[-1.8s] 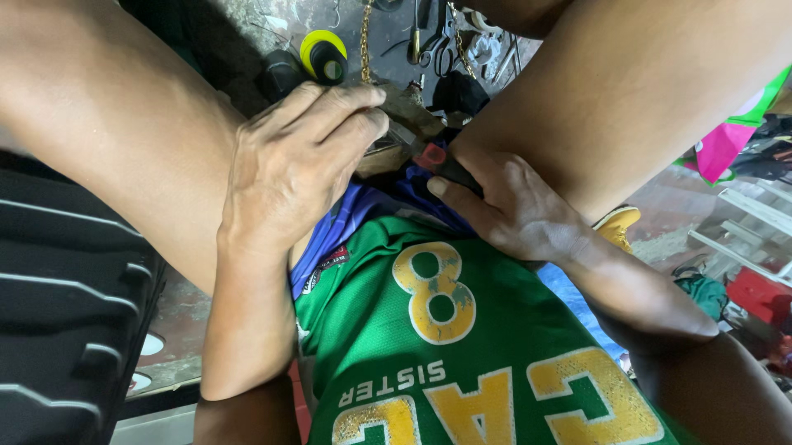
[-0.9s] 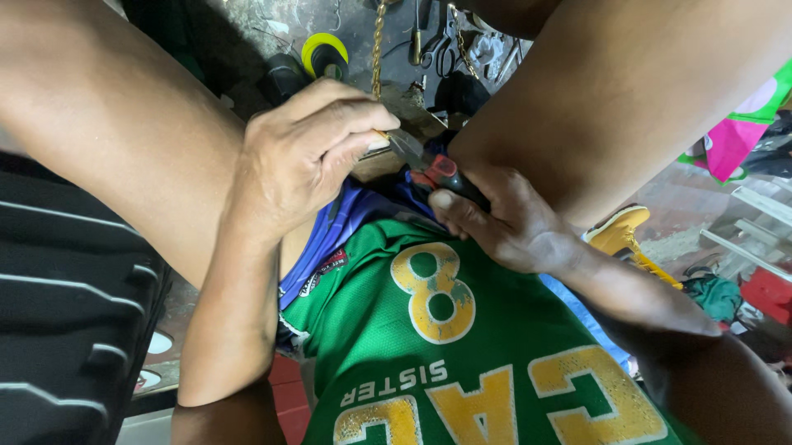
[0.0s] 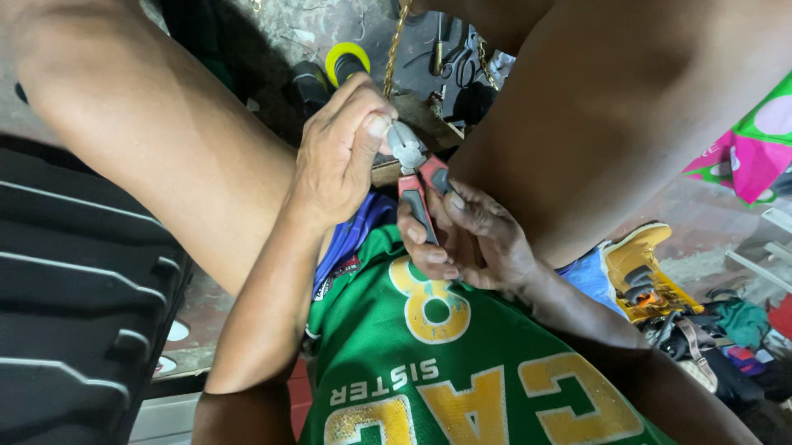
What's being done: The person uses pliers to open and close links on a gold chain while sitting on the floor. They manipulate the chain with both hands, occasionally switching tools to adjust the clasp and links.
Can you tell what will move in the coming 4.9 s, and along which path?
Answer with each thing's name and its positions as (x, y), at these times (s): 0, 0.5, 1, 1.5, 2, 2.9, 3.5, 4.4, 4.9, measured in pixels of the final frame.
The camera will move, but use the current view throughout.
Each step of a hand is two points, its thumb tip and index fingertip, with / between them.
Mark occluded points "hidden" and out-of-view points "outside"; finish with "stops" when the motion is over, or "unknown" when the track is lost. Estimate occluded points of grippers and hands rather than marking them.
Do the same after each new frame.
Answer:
long gold chain strap: (392, 56) (391, 59) (355, 39) (386, 38) (367, 126) (397, 54) (388, 50) (419, 33) (433, 14)
red and black cutting pliers: (418, 173) (559, 150) (404, 77) (384, 85) (408, 75) (427, 72) (433, 72) (464, 68) (491, 56)
small gold link: hidden hidden hidden hidden (343, 123) (326, 128) (267, 112) (169, 51) hidden
left hand: (382, 112)/(389, 121) (338, 118)/(354, 137) (306, 96)/(350, 111) (336, 129)/(354, 109) (337, 127)/(328, 104) (343, 132)/(314, 95) (247, 103)/(263, 63) (172, 52)/(117, 0) outside
right hand: (458, 200)/(410, 201) (559, 213)/(498, 180) (375, 152)/(370, 98) (373, 145)/(369, 102) (379, 135)/(390, 123) (391, 129)/(395, 106) (399, 128)/(405, 107) (419, 122)/(426, 108) (440, 112)/(464, 117)

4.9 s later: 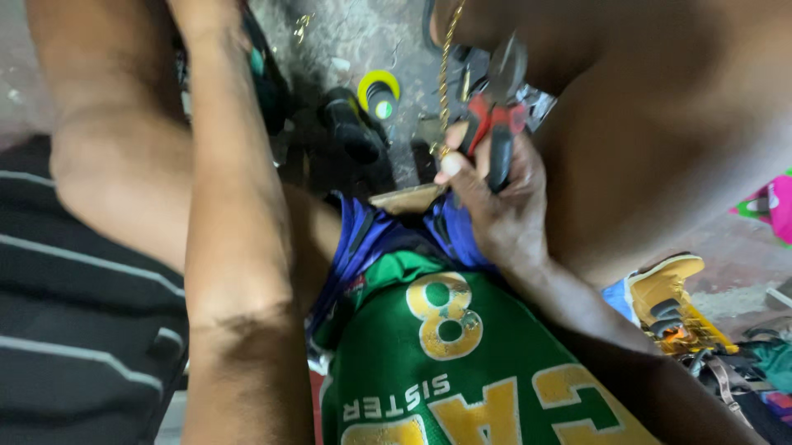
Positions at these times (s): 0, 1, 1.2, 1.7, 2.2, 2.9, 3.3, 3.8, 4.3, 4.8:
long gold chain strap: (443, 80) (432, 41) (434, 41) (436, 38) (445, 33) (449, 64) (442, 64) (441, 59) (444, 45) (443, 33)
red and black cutting pliers: (497, 115) (472, 126) (471, 126) (476, 128) (486, 115) (479, 110) (463, 122) (457, 121) (445, 125) (448, 117)
small gold link: hidden hidden hidden hidden outside (395, 135) (396, 146) (392, 141) (393, 144) (401, 151)
left hand: outside (286, 47)/(278, 37) (286, 61)/(272, 46) (281, 47)/(274, 45) outside (386, 139)/(388, 119) (386, 146)/(387, 128) (380, 142)/(380, 126) (387, 147)/(378, 123) (392, 152)/(386, 135)
right hand: (451, 164)/(474, 169) (434, 166)/(443, 158) (436, 161)/(448, 159) (439, 165)/(448, 154) (444, 162)/(456, 161) (436, 159)/(445, 141) (425, 159)/(431, 144) (423, 162)/(429, 144) stops

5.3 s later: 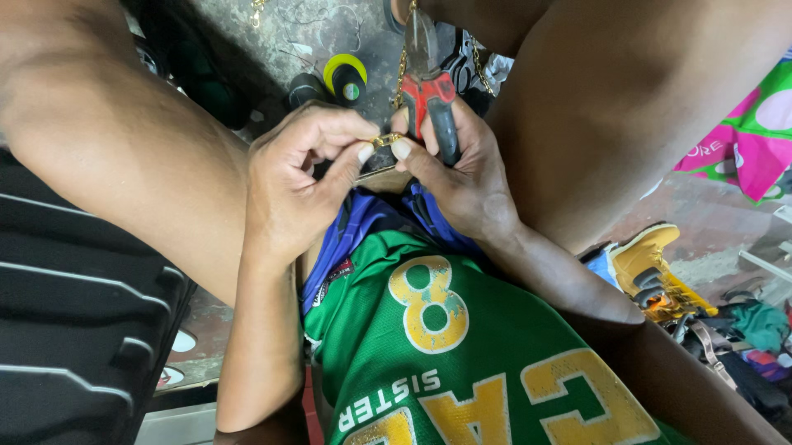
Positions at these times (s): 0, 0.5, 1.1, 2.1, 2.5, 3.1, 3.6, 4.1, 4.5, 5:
long gold chain strap: (402, 68) (416, 15) (378, 62) (400, 63) (400, 34) (398, 16) (409, 10) (405, 31) (387, 61) (376, 40)
red and black cutting pliers: (427, 89) (413, 105) (425, 166) (410, 176) (431, 126) (438, 125) (441, 92) (426, 101) (413, 117) (393, 130)
short gold chain piece with clasp: (257, 7) (257, 7) (257, 7) (257, 7) (257, 7) (257, 7) outside (340, 149) (328, 187) (326, 170)
left hand: (366, 148)/(365, 129) (365, 167)/(375, 145) (366, 205)/(367, 182) (341, 163)/(301, 118) outside (279, 12)/outside outside (331, 158)/(317, 133) (330, 192)/(308, 170) (325, 179)/(303, 162)
right hand: (398, 148)/(402, 127) (382, 173)/(392, 140) (398, 200)/(399, 160) (385, 182)/(402, 168) (388, 154)/(397, 129) (399, 157)/(436, 159) (397, 140)/(446, 149) (390, 157)/(418, 156) (376, 169)/(421, 174) (364, 177)/(390, 175)

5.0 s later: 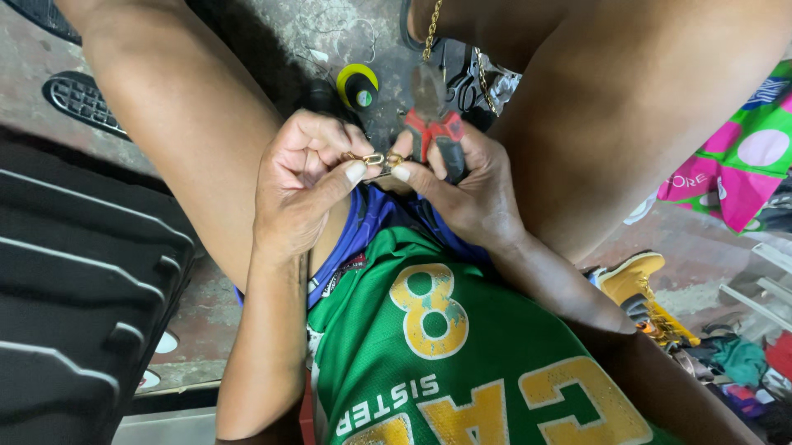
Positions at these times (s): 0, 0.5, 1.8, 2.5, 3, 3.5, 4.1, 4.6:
long gold chain strap: (431, 35) (432, 53) (440, 50) (452, 10) outside outside outside outside
red and black cutting pliers: (433, 126) (426, 129) (437, 133) (514, 189) (566, 132) (545, 119) hidden hidden
yellow and black pliers: hidden hidden hidden hidden (570, 6) (570, 6) outside (600, 15)
short gold chain piece with clasp: (366, 158) (379, 158) (399, 151) hidden hidden hidden hidden hidden
left hand: (360, 169)/(343, 149) (368, 165)/(350, 148) (392, 161)/(389, 146) (350, 68)/(338, 76) outside outside outside (412, 22)/outside
right hand: (400, 171)/(426, 170) (394, 170)/(403, 150) (406, 160)/(417, 141) (524, 238)/(505, 184) (562, 129)/(564, 133) (577, 52)/(593, 43) outside (585, 28)/(599, 24)

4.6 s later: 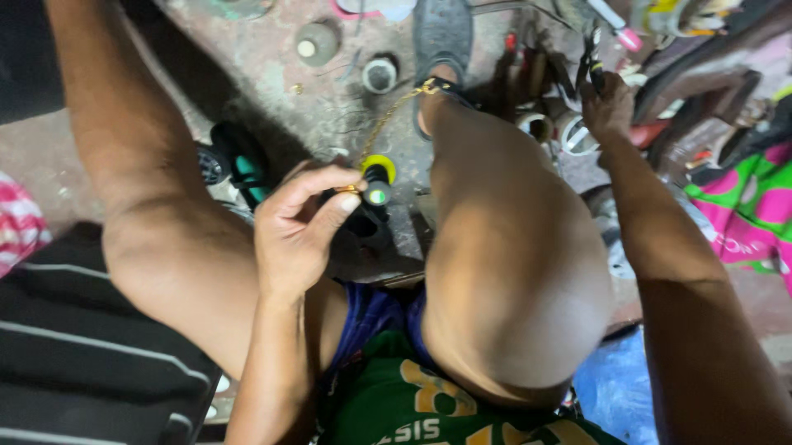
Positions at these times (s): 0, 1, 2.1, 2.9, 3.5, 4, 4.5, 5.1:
long gold chain strap: (381, 121) (377, 263) (374, 262) (375, 267) (371, 269) (367, 278) (364, 285) (362, 283)
yellow and black pliers: (590, 68) (518, 403) (428, 356) (430, 355) (432, 354) (431, 351) (430, 359) (431, 352)
left hand: (352, 201)/(348, 182) (358, 307)/(348, 297) (366, 311)/(355, 291) (369, 312)/(365, 304) (368, 313)/(365, 306) (367, 319)/(366, 311) (367, 324)/(364, 318) (367, 321)/(363, 317)
right hand: (577, 81)/(593, 75) outside/(563, 444) (462, 396)/(446, 386) (462, 389)/(451, 389) (463, 386)/(458, 394) (467, 386)/(450, 386) (455, 394)/(450, 395) (464, 389)/(460, 394)

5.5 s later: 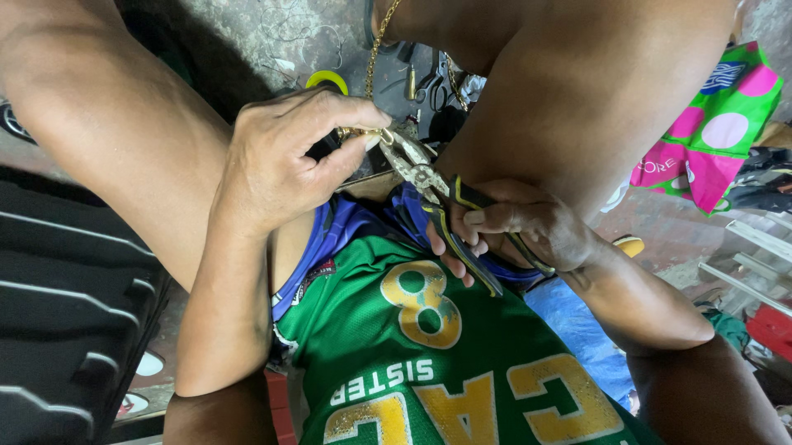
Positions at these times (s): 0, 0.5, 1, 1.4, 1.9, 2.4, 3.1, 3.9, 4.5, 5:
long gold chain strap: (371, 68) (366, 69) (363, 74) (360, 73) (358, 56) (362, 46) (338, 73) (328, 78) (327, 78) (321, 73)
yellow and black pliers: (438, 190) (432, 196) (433, 195) (434, 193) (430, 196) (430, 193) (417, 197) stops
left hand: (370, 138)/(371, 116) (363, 142)/(366, 121) (365, 139)/(363, 121) (368, 136)/(367, 119) (363, 139)/(363, 127) (364, 139)/(361, 126) (348, 151)/(351, 135) (351, 148)/(353, 128) (348, 152)/(352, 128) (349, 140)/(348, 132)
right hand: (478, 218)/(477, 241) (474, 226)/(468, 249) (472, 229)/(461, 248) (471, 224)/(466, 246) (470, 229)/(468, 247) (469, 238)/(463, 255) (450, 231)/(439, 244) stops

